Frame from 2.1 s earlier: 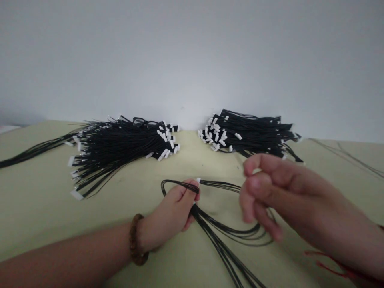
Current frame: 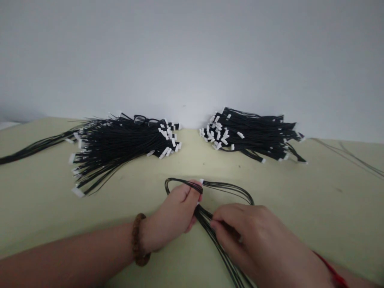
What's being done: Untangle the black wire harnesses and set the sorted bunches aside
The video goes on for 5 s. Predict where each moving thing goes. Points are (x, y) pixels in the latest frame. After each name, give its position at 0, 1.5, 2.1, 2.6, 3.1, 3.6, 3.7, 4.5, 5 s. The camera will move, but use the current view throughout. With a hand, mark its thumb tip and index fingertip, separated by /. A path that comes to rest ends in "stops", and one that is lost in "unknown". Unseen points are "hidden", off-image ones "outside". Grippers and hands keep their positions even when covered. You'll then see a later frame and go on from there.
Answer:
black wire harness with white connectors: (202, 213) (205, 221) (207, 228) (201, 211) (201, 212) (202, 212) (202, 212) (203, 217) (203, 223)
left hand: (202, 182)/(201, 201) (209, 192)/(206, 208) (212, 197)/(208, 214) (202, 181)/(201, 197) (201, 181)/(202, 198) (200, 181)/(200, 197) (201, 182)/(201, 197) (204, 185)/(205, 204) (208, 189)/(206, 210)
right hand: (219, 223)/(220, 236) (224, 201)/(227, 210) (225, 204)/(226, 214) (242, 245)/(225, 251) (222, 222)/(220, 235) (361, 127)/(347, 125) (355, 132)/(327, 122) (231, 208)/(232, 214) (230, 212)/(232, 224)

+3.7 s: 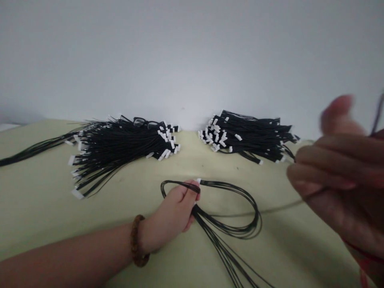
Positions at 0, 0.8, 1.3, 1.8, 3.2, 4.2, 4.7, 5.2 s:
black wire harness with white connectors: (200, 213) (201, 218) (201, 224) (199, 212) (201, 215) (202, 219) (198, 209) (199, 210)
left hand: (199, 184)/(199, 199) (202, 186)/(203, 205) (206, 191)/(204, 211) (199, 186)/(199, 199) (200, 186)/(200, 201) (204, 190)/(202, 204) (196, 182)/(197, 197) (197, 183)/(197, 198)
right hand: (337, 137)/(313, 127) (228, 209)/(228, 215) (226, 212)/(229, 225) (226, 233)/(231, 250) (249, 175)/(241, 183) (220, 198)/(221, 202) (222, 230)/(214, 237) (211, 216)/(214, 227)

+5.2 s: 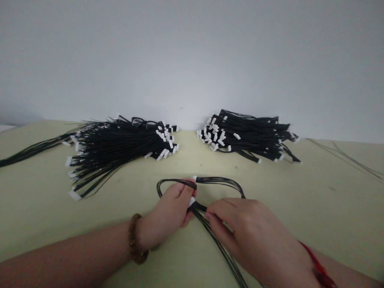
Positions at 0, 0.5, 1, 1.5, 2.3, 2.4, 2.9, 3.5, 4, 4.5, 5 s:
black wire harness with white connectors: (197, 209) (198, 209) (199, 214) (198, 213) (200, 221) (201, 222) (197, 209) (199, 210) (199, 210) (200, 213) (200, 217)
left hand: (195, 182)/(196, 197) (194, 181)/(194, 195) (198, 184)/(198, 198) (198, 183)/(199, 198) (203, 190)/(202, 204) (202, 190)/(201, 207) (195, 182)/(196, 195) (196, 183)/(197, 197) (196, 185)/(197, 199) (200, 186)/(201, 198) (201, 186)/(201, 200)
right hand: (210, 214)/(213, 226) (288, 145)/(282, 165) (223, 203)/(227, 214) (224, 208)/(226, 219) (221, 208)/(221, 213) (220, 209)/(223, 219) (232, 220)/(242, 235) (211, 219)/(210, 225) (274, 138)/(261, 148) (222, 200)/(223, 207) (223, 200)/(227, 210)

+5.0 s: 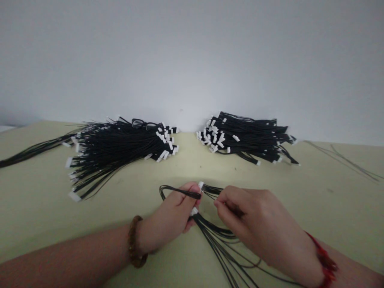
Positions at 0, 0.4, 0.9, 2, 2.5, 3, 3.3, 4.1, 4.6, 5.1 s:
black wire harness with white connectors: (200, 218) (202, 223) (196, 208) (197, 208) (196, 209) (197, 217) (197, 219) (197, 212) stops
left hand: (200, 188)/(201, 202) (204, 191)/(203, 207) (194, 183)/(194, 196) (193, 182)/(196, 196) (193, 185)/(195, 198) (200, 186)/(199, 204) (200, 186)/(199, 204) (195, 185)/(196, 199) (193, 183)/(194, 196) (194, 183)/(195, 199)
right hand: (222, 202)/(226, 212) (221, 203)/(224, 213) (245, 233)/(253, 252) (204, 216)/(209, 223) (277, 155)/(271, 165) (223, 205)/(225, 212) (224, 206)/(227, 211) (229, 205)/(229, 210) (205, 217)/(206, 226) (218, 215)/(210, 220)

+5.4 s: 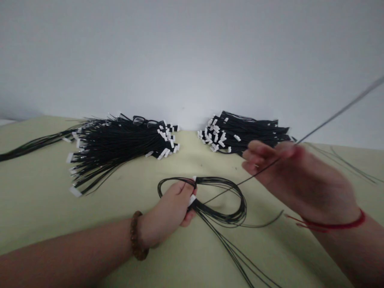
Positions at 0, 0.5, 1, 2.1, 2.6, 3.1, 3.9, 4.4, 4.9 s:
black wire harness with white connectors: (199, 206) (200, 213) (201, 217) (194, 200) (197, 204) (197, 204) (198, 207) (198, 214) (199, 215)
left hand: (194, 183)/(195, 195) (199, 185)/(200, 196) (202, 187)/(201, 200) (192, 179)/(193, 189) (193, 181)/(195, 192) (194, 181)/(197, 194) (195, 183)/(197, 194) (201, 183)/(201, 196) (202, 182)/(201, 199)
right hand: (292, 143)/(294, 157) (220, 198)/(220, 203) (222, 199)/(224, 204) (230, 224)/(223, 234) (206, 215)/(207, 230) (205, 211)/(210, 225) (294, 135)/(274, 134) (226, 205)/(229, 213) (223, 209)/(219, 213)

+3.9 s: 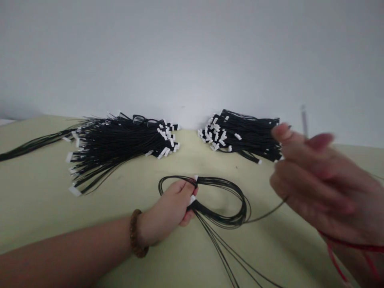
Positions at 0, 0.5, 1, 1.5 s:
black wire harness with white connectors: (199, 207) (199, 214) (199, 215) (201, 219)
left hand: (195, 182)/(197, 194) (201, 183)/(201, 196) (202, 182)/(202, 199) (203, 187)/(204, 201)
right hand: (297, 133)/(277, 133) (227, 205)/(230, 213) (224, 209)/(220, 213) (220, 211)/(224, 222)

